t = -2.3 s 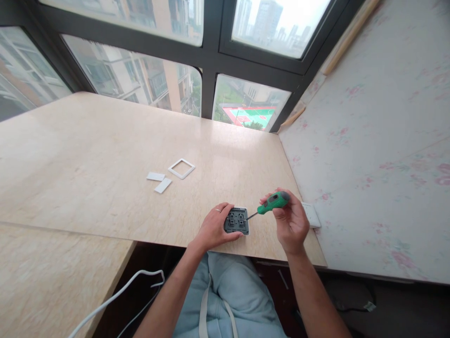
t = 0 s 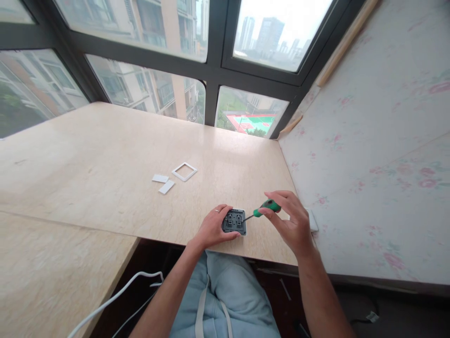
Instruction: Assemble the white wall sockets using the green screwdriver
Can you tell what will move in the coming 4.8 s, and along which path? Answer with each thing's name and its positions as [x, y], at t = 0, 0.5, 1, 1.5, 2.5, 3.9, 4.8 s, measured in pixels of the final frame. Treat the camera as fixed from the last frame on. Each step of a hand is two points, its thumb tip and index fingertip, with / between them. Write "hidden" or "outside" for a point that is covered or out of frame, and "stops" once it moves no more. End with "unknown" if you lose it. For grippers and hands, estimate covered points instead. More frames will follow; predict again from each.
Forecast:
right hand: [264, 209]/[265, 193] [268, 208]/[265, 193] [268, 206]/[261, 190] [269, 206]/[260, 184] [267, 206]/[256, 186] [265, 208]/[259, 190] [257, 207]/[255, 189]

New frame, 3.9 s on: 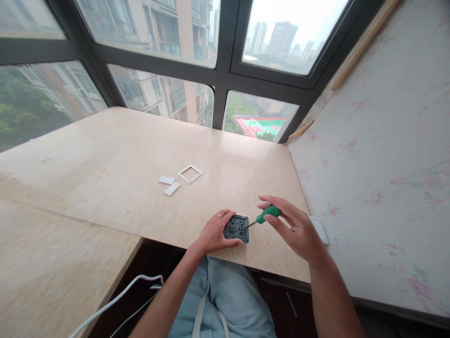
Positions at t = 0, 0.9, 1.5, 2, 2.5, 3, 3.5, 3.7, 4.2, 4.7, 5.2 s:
green screwdriver: [264, 217] [260, 213] [258, 217] [264, 213] [267, 213] [274, 211] [245, 210] [243, 208] [239, 208] [236, 215] [236, 213]
right hand: [269, 217]/[262, 198] [261, 215]/[258, 196] [270, 221]/[260, 201] [258, 215]/[267, 206] [264, 212]/[271, 200] [285, 208]/[291, 192] [252, 210]/[252, 193] [249, 209]/[248, 192] [242, 211]/[244, 195] [245, 213]/[236, 197] [240, 209]/[234, 194]

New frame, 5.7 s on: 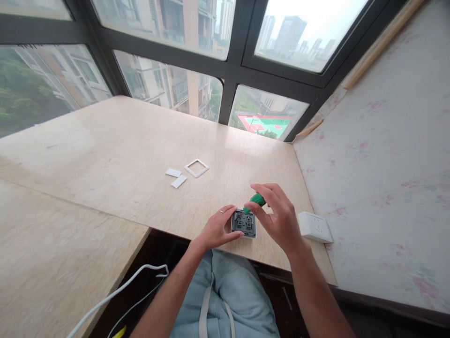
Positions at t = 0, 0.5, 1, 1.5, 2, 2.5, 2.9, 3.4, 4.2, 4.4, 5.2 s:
right hand: [250, 203]/[249, 187] [257, 198]/[252, 187] [259, 203]/[254, 182] [264, 200]/[256, 181] [261, 205]/[252, 183] [266, 198]/[253, 181] [253, 201]/[254, 183] [257, 200]/[254, 185] [259, 201]/[252, 179] [257, 206]/[251, 182] [253, 201]/[250, 184]

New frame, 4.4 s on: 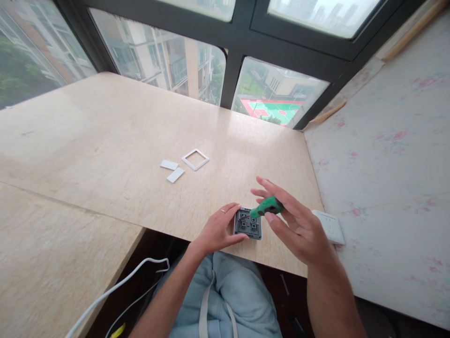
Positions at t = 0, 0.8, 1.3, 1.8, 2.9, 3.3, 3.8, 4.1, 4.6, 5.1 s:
green screwdriver: [261, 209] [263, 205] [259, 211] [261, 208] [288, 209] [297, 204] [287, 208] [285, 209] [281, 209] [276, 210]
right hand: [269, 215]/[263, 185] [263, 206]/[261, 187] [267, 218]/[256, 194] [267, 212]/[256, 187] [303, 200]/[312, 198] [313, 212]/[316, 216] [300, 213]/[302, 217] [294, 215]/[298, 217] [287, 215]/[294, 217] [277, 217]/[282, 213]

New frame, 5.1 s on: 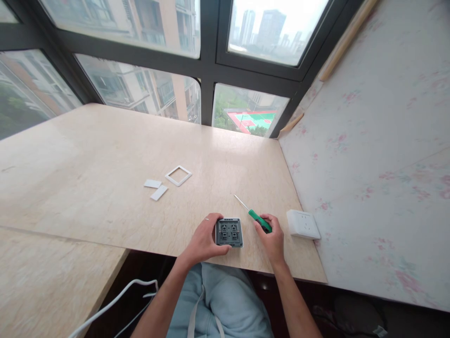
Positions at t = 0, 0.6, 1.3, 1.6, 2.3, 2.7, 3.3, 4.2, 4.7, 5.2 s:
green screwdriver: [254, 215] [251, 215] [250, 213] [257, 212] [259, 197] stops
white square socket frame: [179, 176] [179, 176] [179, 176] [179, 176] [179, 176] [179, 176] [179, 176] [180, 184] [197, 204] [187, 206]
left hand: [226, 246]/[224, 220] [228, 251]/[228, 221] [227, 248]/[223, 212] [226, 246]/[222, 212] [226, 244]/[221, 211] [231, 252]/[222, 212] [179, 188]/[171, 178] [179, 197]/[171, 170] [196, 216]/[191, 191] [187, 215]/[179, 195]
right hand: [256, 222]/[262, 217] [254, 223]/[258, 216] [254, 222]/[254, 214] [260, 220]/[259, 212] [268, 202]/[260, 196] [264, 204]/[258, 197] [254, 228]/[248, 210] [237, 242]/[240, 213] stops

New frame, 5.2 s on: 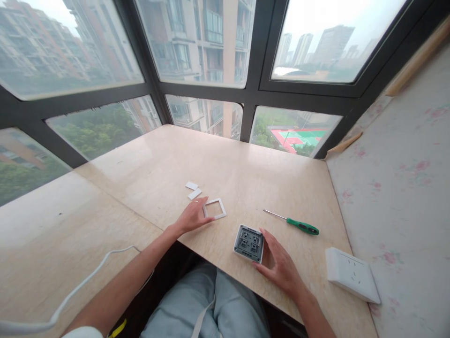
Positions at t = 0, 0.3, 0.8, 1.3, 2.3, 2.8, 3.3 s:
white socket box with dark exposed mechanism: [250, 244] [249, 245] [250, 243] [256, 243] [266, 247] stops
white rocker switch plate: [195, 193] [195, 193] [212, 205] [254, 235] [257, 241] stops
left hand: [213, 218]/[210, 198] [193, 198]/[190, 187] [210, 211]/[206, 199] [254, 242]/[247, 232] [255, 246]/[260, 240] stops
right hand: [256, 260]/[262, 230] [257, 260]/[262, 230] [256, 260]/[262, 230] [258, 262]/[269, 230] [256, 261]/[275, 229] stops

